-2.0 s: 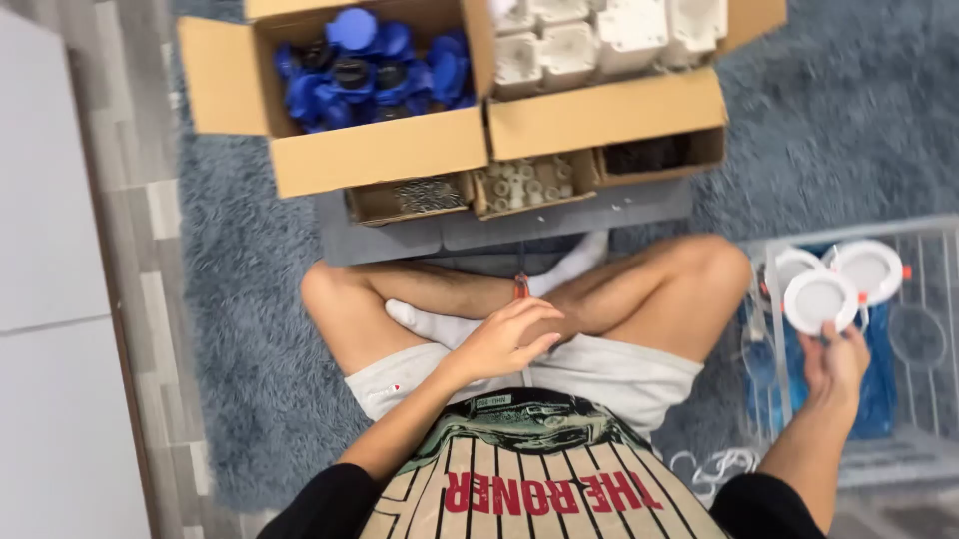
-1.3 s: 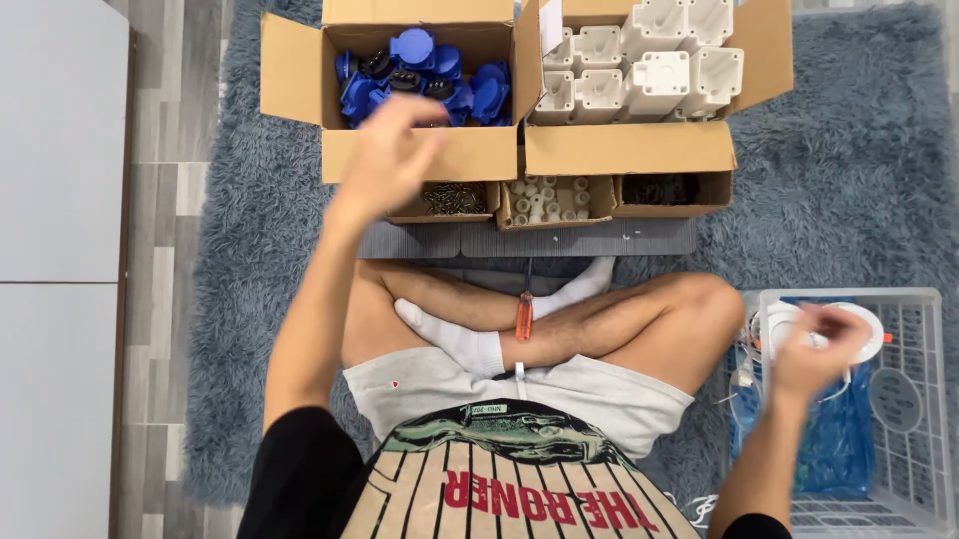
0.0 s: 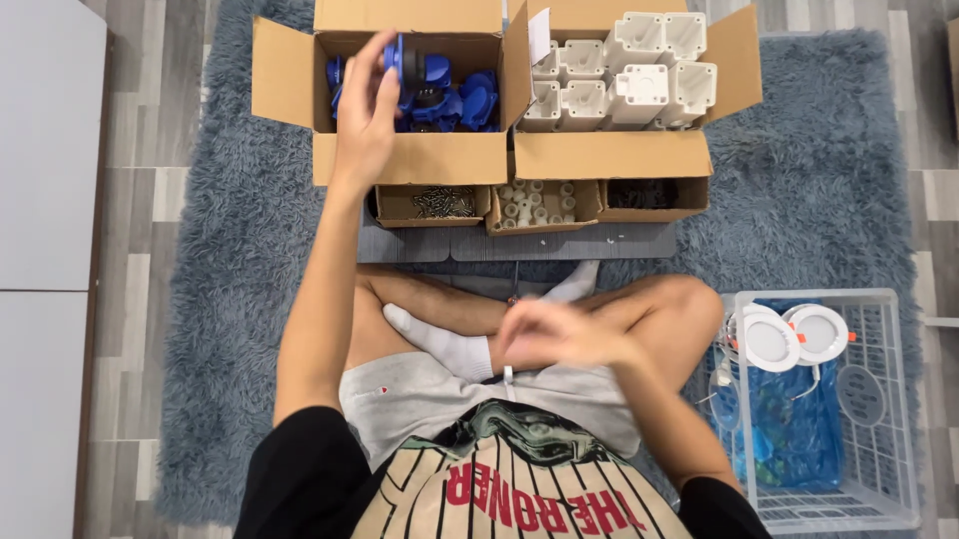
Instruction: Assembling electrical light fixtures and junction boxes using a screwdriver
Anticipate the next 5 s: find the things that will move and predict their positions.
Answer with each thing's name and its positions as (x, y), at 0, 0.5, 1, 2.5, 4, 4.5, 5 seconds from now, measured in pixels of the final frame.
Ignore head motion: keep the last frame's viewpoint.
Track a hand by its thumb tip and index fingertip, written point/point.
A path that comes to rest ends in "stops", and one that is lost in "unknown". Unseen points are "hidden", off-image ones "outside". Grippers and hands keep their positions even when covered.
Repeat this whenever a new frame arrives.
blue and black socket: (402, 63) (455, 248) (490, 275) (514, 267) (518, 261) stops
left hand: (394, 77)/(393, 34) (461, 275)/(432, 199) (503, 296)/(489, 272) (528, 283)/(517, 263) (507, 262)/(511, 263) (510, 258)/(511, 259) (509, 265)/(511, 267)
right hand: (518, 345)/(506, 338) (637, 214)/(633, 213) (640, 207)/(648, 214) (673, 214)/(671, 199) (534, 263)/(533, 261) stops

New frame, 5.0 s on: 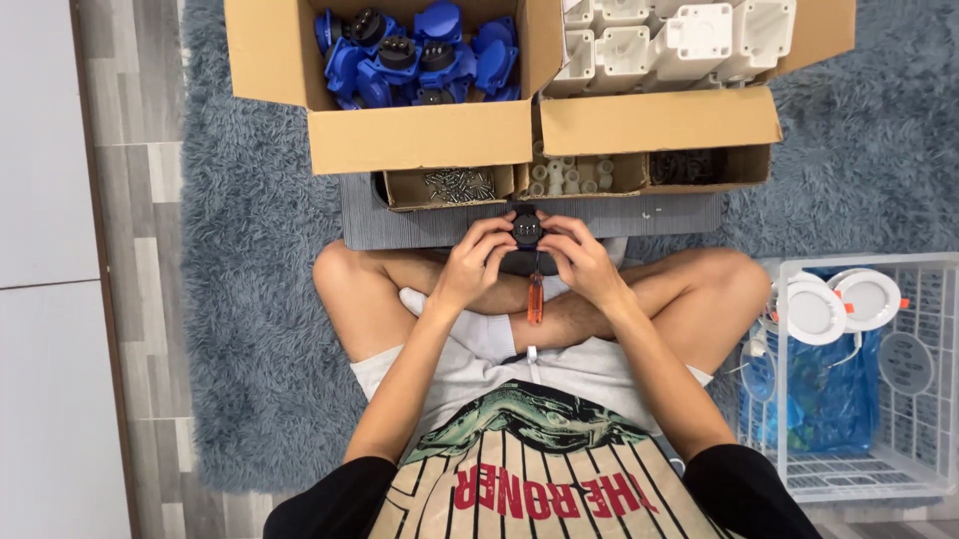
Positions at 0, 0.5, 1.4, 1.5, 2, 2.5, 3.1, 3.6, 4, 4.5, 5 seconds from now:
blue and black socket: (526, 229) (524, 232) (533, 260) (534, 261) (526, 272) (493, 260) (478, 254) (513, 282) (519, 281) (492, 273) (466, 267)
black rubber gasket: (526, 228) (524, 230) (533, 263) (534, 264) (527, 277) (495, 260) (481, 254) hidden hidden hidden hidden
white junction box housing: (695, 39) (695, 39) (695, 39) (695, 39) (695, 39) (695, 39) (704, 73) (545, 271) (539, 272) (499, 265) (478, 259)
left hand: (512, 241)/(514, 243) (529, 249)/(511, 227) (532, 272)/(522, 242) (535, 277)/(525, 245) (509, 266)/(507, 255) (473, 264)/(482, 222) (476, 276)/(467, 221) (529, 307)/(513, 269) (525, 301)/(530, 279) (505, 282)/(489, 226) (480, 262)/(471, 233)
right hand: (543, 240)/(539, 241) (540, 247)/(539, 245) (552, 249)/(547, 245) (552, 248)/(548, 244) (542, 259)/(537, 255) (648, 104)/(647, 61) (684, 90)/(725, 19) (534, 295)/(540, 243) (524, 298)/(522, 248) (500, 291)/(493, 247) (554, 185)/(574, 168)

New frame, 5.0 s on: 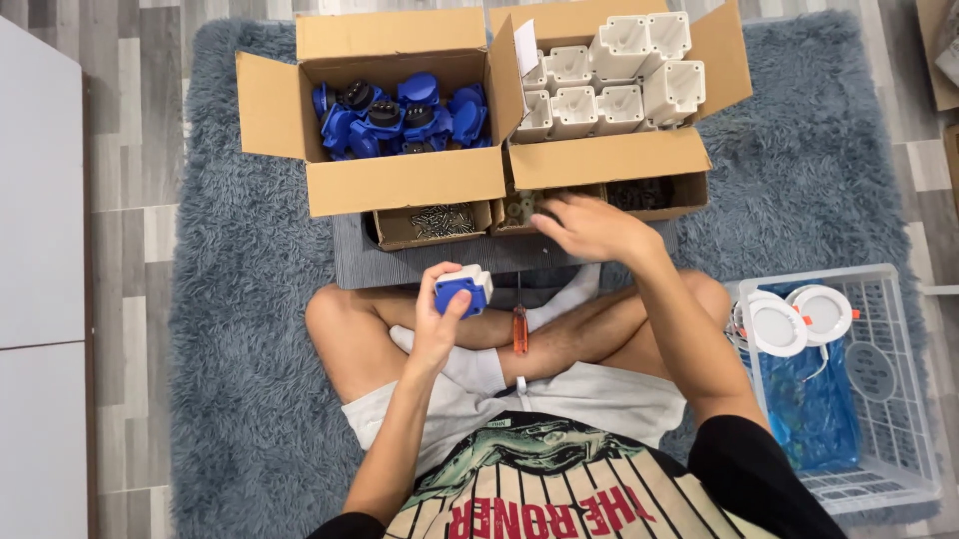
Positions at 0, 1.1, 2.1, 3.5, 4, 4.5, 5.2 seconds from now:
blue and black socket: (458, 298) (478, 299) (469, 299) (482, 298) (479, 270) (484, 263) (484, 263)
white junction box housing: (469, 283) (487, 285) (478, 286) (479, 279) (477, 276) (481, 269) (483, 269)
orange-handled screwdriver: (520, 314) (520, 314) (520, 314) (520, 314) (519, 301) (529, 311) (515, 219)
left hand: (471, 292)/(461, 268) (492, 296)/(480, 271) (487, 294)/(474, 268) (501, 299)/(476, 267) (497, 289)/(473, 249) (502, 277)/(474, 246) (505, 282)/(473, 246)
right hand: (530, 219)/(546, 209) (547, 207)/(558, 196) (511, 298)/(502, 287) (511, 296)/(501, 294) (509, 350)/(507, 317) (546, 321)/(535, 312) (541, 212)/(571, 183)

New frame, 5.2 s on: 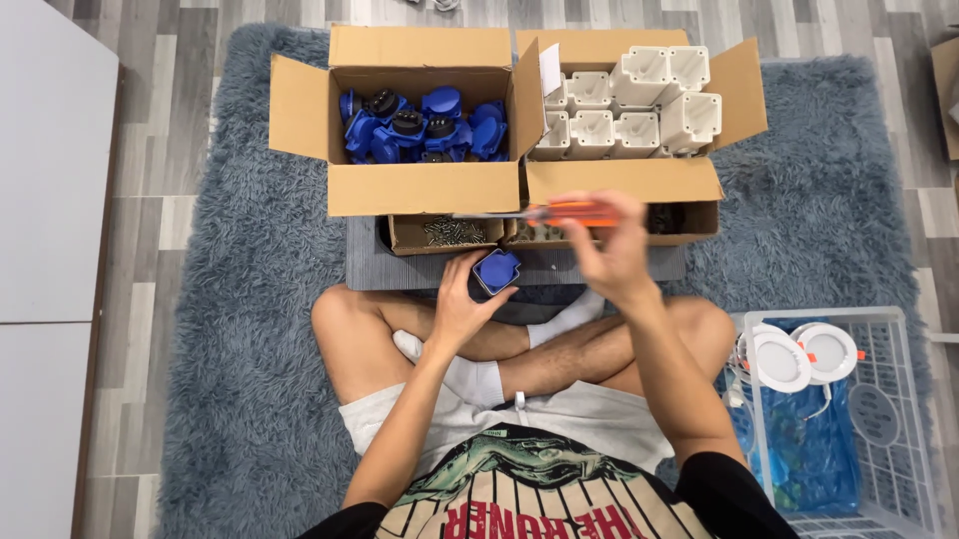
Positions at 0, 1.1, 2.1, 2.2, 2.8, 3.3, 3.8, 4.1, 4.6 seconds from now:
orange-handled screwdriver: (547, 214) (560, 215) (581, 211) (575, 214) (536, 222) (577, 212) (583, 211) stops
left hand: (515, 290)/(486, 252) (449, 226)/(446, 211) (454, 226)/(454, 210) (443, 223)/(449, 208) (435, 227)/(441, 212) (448, 221)/(452, 210) (441, 219)/(447, 214) (439, 217)/(443, 209) (450, 220)/(455, 212)
right hand: (559, 220)/(592, 193) (593, 208)/(618, 186) (622, 203)/(645, 182) (607, 205)/(632, 183) (539, 227)/(560, 205) (615, 207)/(636, 189) (621, 205)/(643, 187) stops

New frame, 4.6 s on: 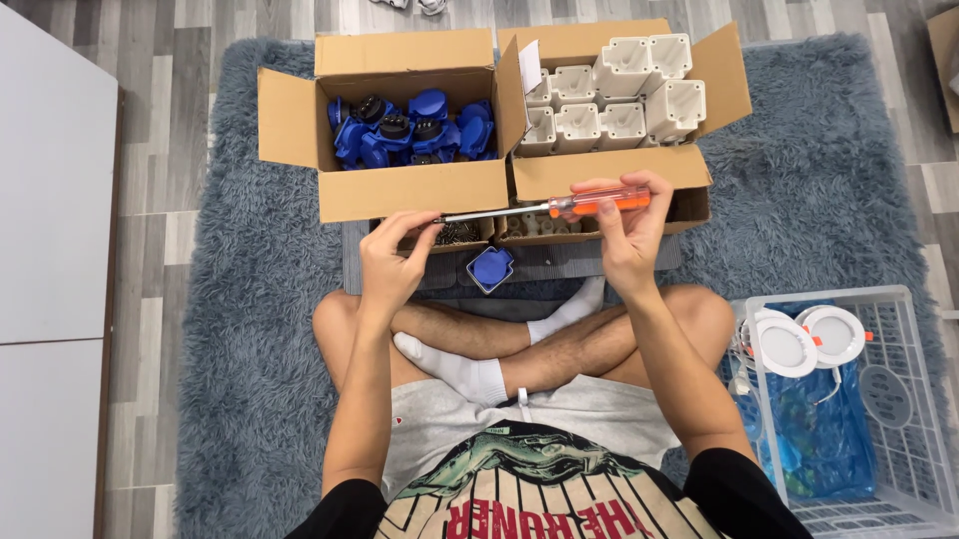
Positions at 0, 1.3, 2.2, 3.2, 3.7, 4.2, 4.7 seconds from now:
white junction box housing: (489, 271) (492, 272) (498, 278) (494, 283) stops
orange-handled screwdriver: (562, 207) (582, 207) (561, 201) (518, 219) stops
small metal screw: (439, 220) (509, 253) (506, 242) hidden hidden hidden hidden
left hand: (437, 222)/(441, 215) (499, 285)/(489, 254) (500, 292)/(497, 261) (509, 296)/(498, 264) stops
right hand: (607, 199)/(628, 178) (609, 189)/(637, 138) (579, 188)/(599, 142) (529, 218)/(512, 171) (506, 222)/(491, 177) (490, 219)/(488, 171) (513, 231)/(487, 187)

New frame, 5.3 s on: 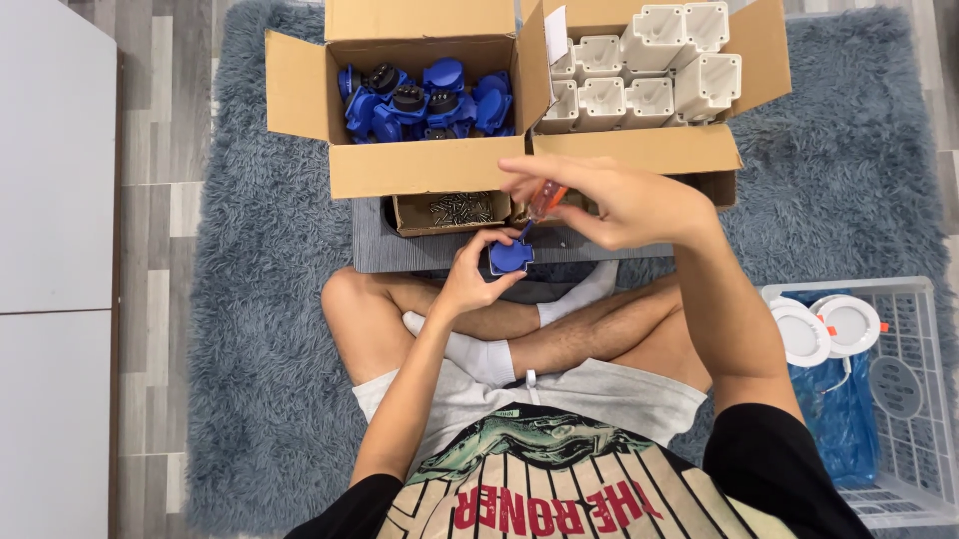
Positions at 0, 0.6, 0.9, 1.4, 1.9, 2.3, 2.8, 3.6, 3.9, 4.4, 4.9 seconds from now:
right hand: (562, 210)/(509, 167) (516, 216)/(489, 167) (533, 221)/(503, 182) (542, 221)/(497, 173) (507, 207)/(505, 166) (547, 222)/(504, 182) (502, 218)/(500, 166) (536, 220)/(504, 173) (531, 214)/(506, 180) (546, 213)/(543, 156) (533, 202)/(546, 178)

